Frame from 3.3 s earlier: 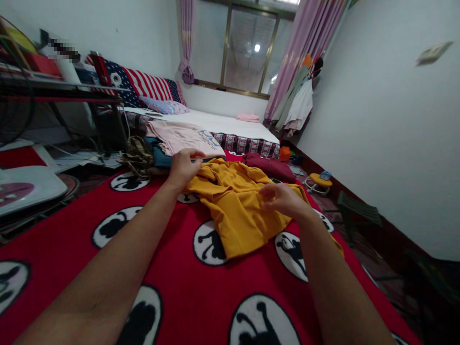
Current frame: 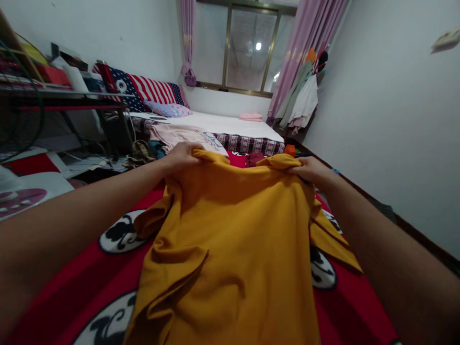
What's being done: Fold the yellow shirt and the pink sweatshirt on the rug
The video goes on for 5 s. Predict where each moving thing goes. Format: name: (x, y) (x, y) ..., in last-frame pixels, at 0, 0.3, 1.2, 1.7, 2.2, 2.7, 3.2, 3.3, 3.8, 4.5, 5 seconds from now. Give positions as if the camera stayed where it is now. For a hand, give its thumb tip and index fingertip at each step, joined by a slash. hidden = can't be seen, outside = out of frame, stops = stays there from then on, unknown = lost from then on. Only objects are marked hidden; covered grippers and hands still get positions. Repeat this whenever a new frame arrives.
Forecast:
yellow long-sleeved shirt: (234, 244) (251, 223) (240, 229) (240, 253) (228, 249) (227, 248) (225, 250) (225, 249) (240, 240) (251, 237) (250, 235)
left hand: (205, 164)/(206, 158) (218, 174)/(222, 157) (159, 260)/(163, 257) (148, 290)/(145, 277) (184, 207)/(190, 193) (127, 173)/(130, 170) (182, 213)/(184, 212) (186, 203)/(183, 206) (242, 201)/(239, 189) (242, 202)/(239, 189) unknown
right hand: (284, 173)/(285, 169) (284, 170)/(297, 152) (320, 258)/(312, 249) (336, 284)/(328, 283) (244, 233)/(240, 227) (246, 233)/(241, 228) (238, 251)/(232, 238) (237, 250)/(231, 238) (248, 230)/(244, 222) (295, 187)/(295, 186) (279, 179)/(290, 170)

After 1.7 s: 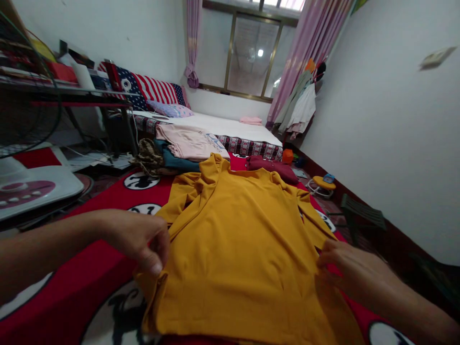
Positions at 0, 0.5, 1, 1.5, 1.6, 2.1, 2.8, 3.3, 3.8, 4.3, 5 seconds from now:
yellow long-sleeved shirt: (241, 244) (227, 243) (226, 243) (225, 243) (226, 243) (240, 235) (248, 235) (248, 233) (247, 233) (247, 239) (234, 231)
left hand: (161, 271)/(155, 262) (187, 203)/(193, 191) (136, 169)/(139, 166) (186, 208)/(188, 207) (190, 199)/(187, 202) (242, 199)/(239, 188) (242, 200)/(239, 189) unknown
right hand: (324, 274)/(318, 273) (244, 228)/(240, 223) (246, 228)/(241, 224) (238, 244)/(233, 231) (237, 243)/(232, 232) (248, 225)/(244, 218) (291, 188)/(291, 188) (276, 181)/(287, 172) (284, 183)/(289, 177) (282, 205)/(288, 198) (246, 201)/(249, 194)

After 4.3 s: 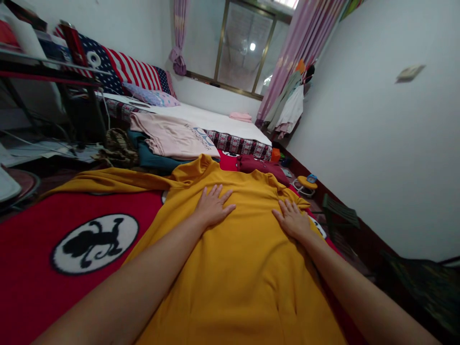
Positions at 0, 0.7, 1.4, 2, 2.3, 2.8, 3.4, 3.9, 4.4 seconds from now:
yellow long-sleeved shirt: (237, 249) (224, 241) (233, 260) (234, 256) (219, 255) (218, 253) (218, 252) (231, 266) (229, 263)
left hand: (236, 206)/(231, 191) (211, 180)/(205, 166) (212, 188)/(208, 177) (213, 190)/(208, 180) (213, 191)/(208, 180) unknown
right hand: (275, 211)/(280, 202) (238, 207)/(240, 199) (292, 241)/(287, 236) (327, 281)/(321, 284) (230, 227)/(233, 208) (234, 223)/(234, 211) (241, 217)/(242, 206) (251, 217)/(249, 211) (242, 207)/(240, 195)

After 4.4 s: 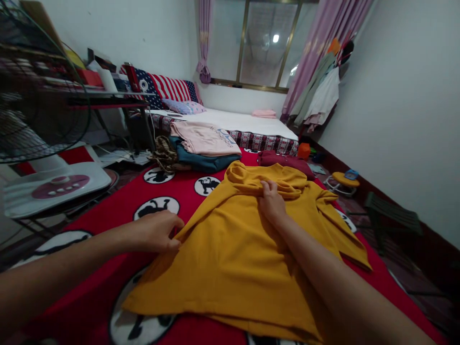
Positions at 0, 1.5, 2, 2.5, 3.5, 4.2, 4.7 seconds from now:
yellow long-sleeved shirt: (248, 240) (273, 223) (266, 217) (268, 221) (275, 224) (275, 236) (277, 241)
left hand: (177, 243)/(173, 244) (265, 215)/(263, 201) (265, 217)/(266, 206) (265, 210)/(251, 186) (267, 212)/(259, 194) (265, 210)/(258, 192) (255, 199)/(259, 195)
right hand: (261, 197)/(260, 186) (294, 165)/(297, 153) unknown

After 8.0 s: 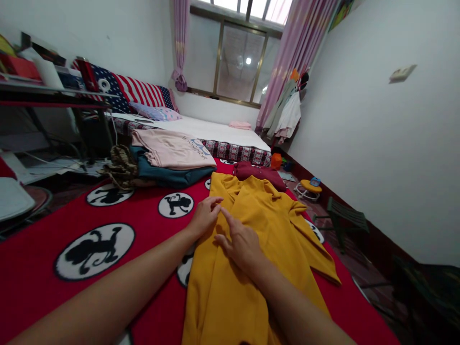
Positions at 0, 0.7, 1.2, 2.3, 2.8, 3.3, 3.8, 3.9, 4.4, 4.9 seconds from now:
yellow long-sleeved shirt: (259, 240) (267, 239) (268, 239) (260, 239) (250, 255) (255, 257) (249, 257) (248, 263) (249, 257) (249, 263)
left hand: (219, 206)/(224, 200) (236, 185)/(248, 180) (239, 183)/(245, 186) (236, 174)/(236, 167) (229, 210)/(236, 201) (245, 322)/(252, 295) (239, 222)/(242, 224) (230, 214)/(233, 213) (229, 227)/(235, 221) (221, 220)/(227, 221)
right hand: (218, 236)/(223, 214) (241, 231)/(248, 240) (236, 238)/(245, 247) (216, 251)/(212, 250) (242, 218)/(237, 218) (259, 216)/(260, 214) (233, 225)/(236, 229) (223, 239)/(231, 237) unknown

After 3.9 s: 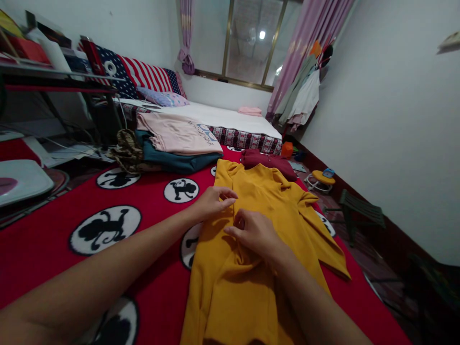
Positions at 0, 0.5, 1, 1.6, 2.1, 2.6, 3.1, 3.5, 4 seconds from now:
yellow long-sleeved shirt: (252, 251) (253, 245) (253, 252) (253, 251) (259, 249) (263, 245) (260, 247) (251, 249) (252, 248)
left hand: (234, 202)/(238, 201) (233, 215)/(240, 209) (226, 207)/(232, 209) (222, 209)/(228, 215) (251, 231)/(249, 213) (252, 246)/(253, 216) (249, 239)/(259, 228) (244, 221)/(253, 213) (218, 196)/(213, 182)

